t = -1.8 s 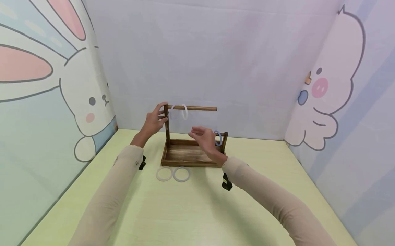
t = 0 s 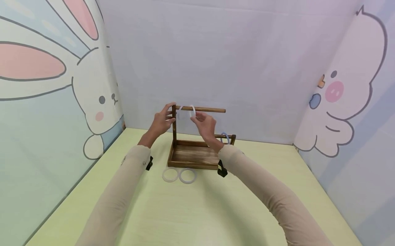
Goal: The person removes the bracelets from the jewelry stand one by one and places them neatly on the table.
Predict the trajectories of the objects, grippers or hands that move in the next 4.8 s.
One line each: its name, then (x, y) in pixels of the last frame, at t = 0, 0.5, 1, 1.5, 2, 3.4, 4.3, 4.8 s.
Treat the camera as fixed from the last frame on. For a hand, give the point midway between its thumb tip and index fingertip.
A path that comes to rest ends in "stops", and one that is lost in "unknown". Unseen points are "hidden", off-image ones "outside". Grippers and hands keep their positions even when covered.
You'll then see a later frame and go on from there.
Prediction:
white bracelet: (193, 113) (192, 113) (192, 113) (195, 114) (201, 114) (213, 115) (222, 115) (225, 116)
right hand: (192, 115) (193, 113) (195, 113) (199, 113) (205, 114) (218, 115) (228, 116) (230, 116)

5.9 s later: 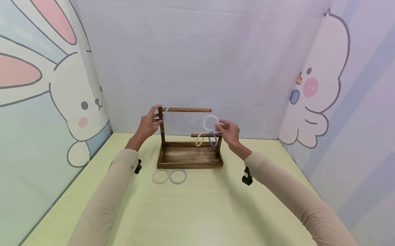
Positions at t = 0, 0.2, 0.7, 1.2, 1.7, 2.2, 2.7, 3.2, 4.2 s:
white bracelet: (211, 123) (209, 125) (204, 133) (197, 145) (193, 157) (193, 166) (193, 172) stops
right hand: (217, 123) (215, 124) (210, 131) (204, 144) (200, 156) (200, 166) (200, 171) stops

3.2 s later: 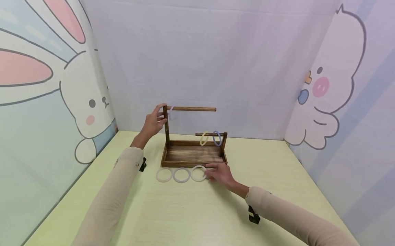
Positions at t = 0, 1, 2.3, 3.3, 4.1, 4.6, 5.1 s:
right hand: (205, 171) (206, 172) (205, 171) (193, 150) (188, 140) (184, 135) (179, 131)

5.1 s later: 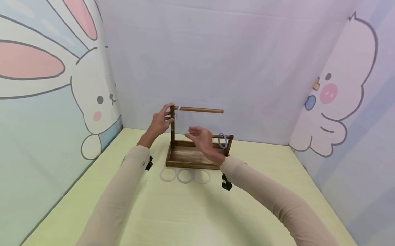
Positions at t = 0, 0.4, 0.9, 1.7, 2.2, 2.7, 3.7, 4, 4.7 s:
pale lavender bracelet: (178, 113) (178, 113) (178, 113) (178, 115) (178, 114) (178, 115) (185, 115) (189, 115) (199, 116)
right hand: (186, 131) (183, 126) (180, 122) (178, 116) (174, 115) (173, 115) (182, 114) (186, 114) (197, 115)

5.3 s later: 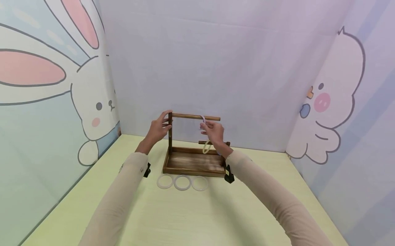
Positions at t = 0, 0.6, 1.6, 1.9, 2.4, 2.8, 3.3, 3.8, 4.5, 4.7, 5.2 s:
pale lavender bracelet: (202, 123) (204, 123) (214, 125) (215, 126) (219, 127) (221, 128) (220, 133) (219, 137) (217, 148) (216, 153) (216, 166)
right hand: (202, 122) (207, 124) (218, 125) (220, 125) (225, 126) (226, 128) (226, 133) (226, 137) (223, 149) (222, 154) (222, 167)

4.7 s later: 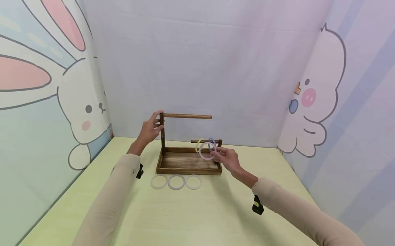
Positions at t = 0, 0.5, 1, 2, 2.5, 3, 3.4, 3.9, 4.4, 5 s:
pale lavender bracelet: (207, 151) (208, 164) (209, 172) (209, 179) stops
right hand: (213, 152) (214, 165) (216, 172) (216, 178) (216, 178) (215, 179) (215, 179) (216, 177) (214, 173) (209, 165)

